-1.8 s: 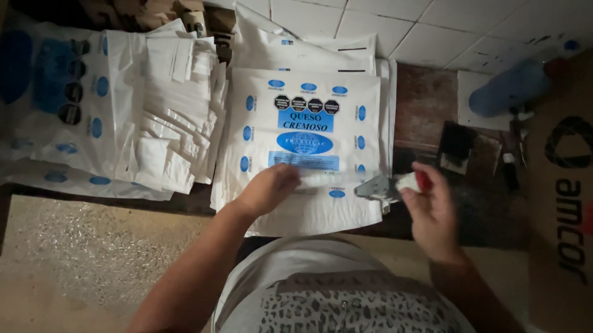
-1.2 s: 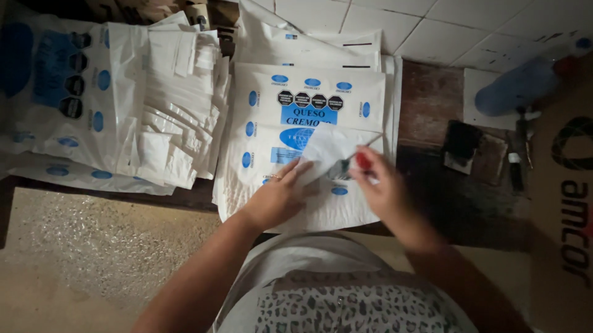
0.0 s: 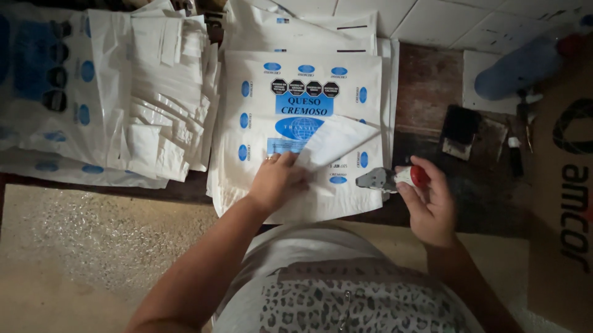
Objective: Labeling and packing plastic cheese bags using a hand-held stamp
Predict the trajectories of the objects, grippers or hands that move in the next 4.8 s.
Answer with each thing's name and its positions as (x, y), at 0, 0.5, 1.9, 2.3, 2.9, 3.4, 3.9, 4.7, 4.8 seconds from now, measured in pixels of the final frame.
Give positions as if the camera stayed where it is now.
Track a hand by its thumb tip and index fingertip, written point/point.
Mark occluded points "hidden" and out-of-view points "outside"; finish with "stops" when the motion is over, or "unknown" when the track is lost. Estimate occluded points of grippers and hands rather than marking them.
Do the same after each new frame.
hand stamp with red knob: (391, 179) (352, 171) (382, 151) (359, 180) (395, 162) (345, 182) (461, 121) (482, 127) (429, 148)
left hand: (307, 188)/(305, 177) (296, 172)/(292, 166) (302, 188)/(301, 180) (292, 147)/(293, 147) (261, 200)/(272, 183) (244, 102)/(232, 86) (245, 206)/(251, 194) (250, 131)/(217, 96) (262, 147)/(234, 103)
right hand: (399, 186)/(414, 159) (351, 180)/(361, 156) (390, 153)/(404, 128) (355, 188)/(364, 164) (406, 165)/(420, 140) (340, 191)/(350, 166) (471, 127)/(496, 112) (489, 129)/(515, 110) (438, 149)/(459, 130)

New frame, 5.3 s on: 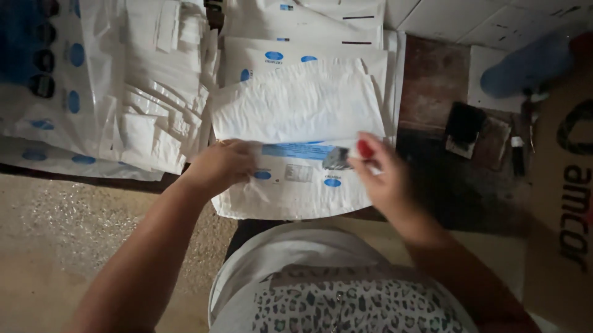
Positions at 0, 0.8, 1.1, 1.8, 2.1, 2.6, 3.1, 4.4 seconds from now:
hand stamp with red knob: (349, 155) (349, 176) (349, 160) (339, 177) (339, 175) (390, 181) (346, 167) (431, 156)
left hand: (247, 179)/(252, 170) (255, 114)/(232, 88) (246, 183)/(252, 167) (249, 114)/(218, 84) (287, 179)/(297, 164) (292, 140)/(299, 133) (294, 109)/(298, 87) (241, 118)/(238, 128)
right hand: (350, 160)/(362, 134) (348, 184)/(358, 158) (351, 162)/(359, 137) (337, 187)/(344, 166) (336, 183)/(340, 162) (389, 191)/(414, 165) (342, 177)/(347, 157) (444, 158)/(466, 133)

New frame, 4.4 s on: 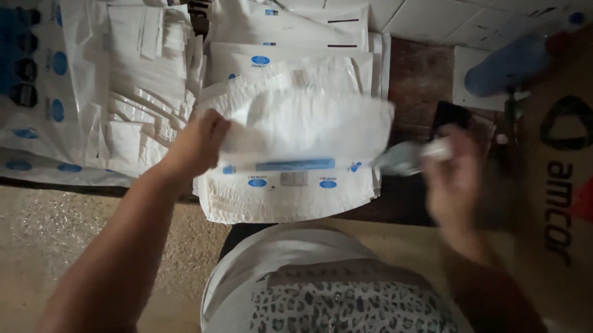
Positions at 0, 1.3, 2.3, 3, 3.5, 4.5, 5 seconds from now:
hand stamp with red knob: (417, 154) (383, 178) (384, 153) (358, 140) (330, 137) (391, 140) (393, 155)
left hand: (228, 123)/(225, 133) (245, 129)/(244, 130) (249, 157)/(245, 154) (279, 152)/(280, 149) (288, 162)/(286, 121) (271, 169)/(276, 154) (278, 145)/(277, 144)
right hand: (429, 156)/(450, 131) (389, 186)/(411, 158) (395, 154)/(415, 129) (355, 144)/(373, 120) (327, 142)/(335, 120) (403, 137)/(414, 118) (403, 154)/(415, 132)

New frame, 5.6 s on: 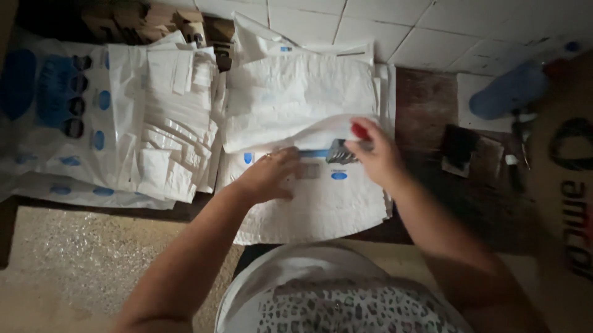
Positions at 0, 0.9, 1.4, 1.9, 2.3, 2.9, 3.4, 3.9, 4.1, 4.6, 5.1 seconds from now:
hand stamp with red knob: (348, 144) (348, 143) (490, 142) (476, 143) (435, 143) (337, 161) (382, 143) (353, 185) (346, 168) (361, 141) (355, 179)
left hand: (288, 196)/(299, 172) (289, 138)/(287, 125) (278, 189)/(285, 166) (266, 184)/(271, 176) (272, 182)/(271, 176) (267, 123)/(261, 109) (283, 185)/(282, 174) (283, 158)/(281, 156) (280, 148)/(278, 146) (279, 190)/(288, 174) (285, 159)/(283, 158)
right hand: (344, 143)/(354, 119) (345, 142)/(355, 118) (496, 146)/(517, 125) (482, 144)/(497, 127) (443, 143)/(465, 122) (333, 168)/(340, 145) (390, 143)/(408, 119) (360, 190)/(371, 164) (344, 173)/(352, 152) (357, 146)/(371, 122) (355, 184)/(363, 162)

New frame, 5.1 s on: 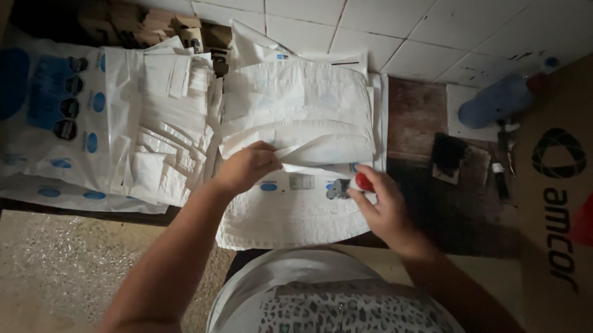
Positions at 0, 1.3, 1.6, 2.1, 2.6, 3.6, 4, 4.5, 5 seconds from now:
hand stamp with red knob: (350, 186) (369, 168) (333, 178) (369, 162) (332, 179) (465, 153) (469, 147) (339, 183) (379, 169)
left hand: (280, 166)/(278, 164) (268, 162)/(264, 161) (280, 152)/(277, 137) (269, 186)/(266, 181) (278, 154)/(273, 139) (257, 190)/(257, 186) (249, 150)/(247, 152) (265, 200)/(274, 168) (254, 196)/(255, 193)
right hand: (349, 191)/(358, 169) (372, 177)/(389, 154) (326, 183)/(333, 164) (377, 163)/(390, 141) (328, 184)/(335, 164) (464, 157)/(485, 141) (472, 146)/(493, 132) (335, 190)/(341, 169) (385, 173)/(401, 150)

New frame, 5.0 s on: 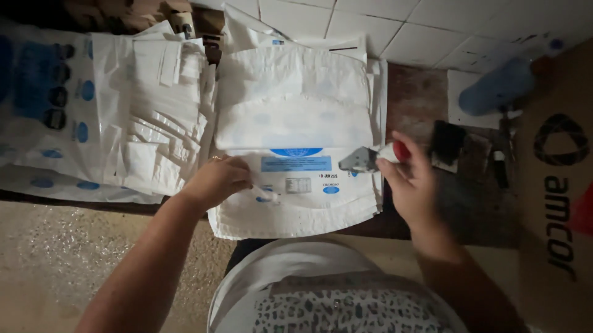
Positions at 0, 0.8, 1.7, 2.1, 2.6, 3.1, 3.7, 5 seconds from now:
hand stamp with red knob: (374, 157) (349, 159) (331, 175) (439, 138) (463, 142) (447, 139) (346, 179) (365, 178)
left hand: (249, 186)/(250, 183) (244, 210)/(252, 190) (250, 143)/(226, 116) (242, 218)/(245, 198) (246, 185)/(240, 187) (258, 168)/(233, 124) (246, 214)/(250, 202) (253, 194)/(256, 188)
right hand: (381, 162)/(397, 137) (349, 162)/(361, 137) (327, 181)/(333, 160) (440, 145)/(465, 126) (469, 146)/(482, 127) (449, 138)/(471, 119) (343, 187)/(354, 159) (373, 182)/(387, 156)

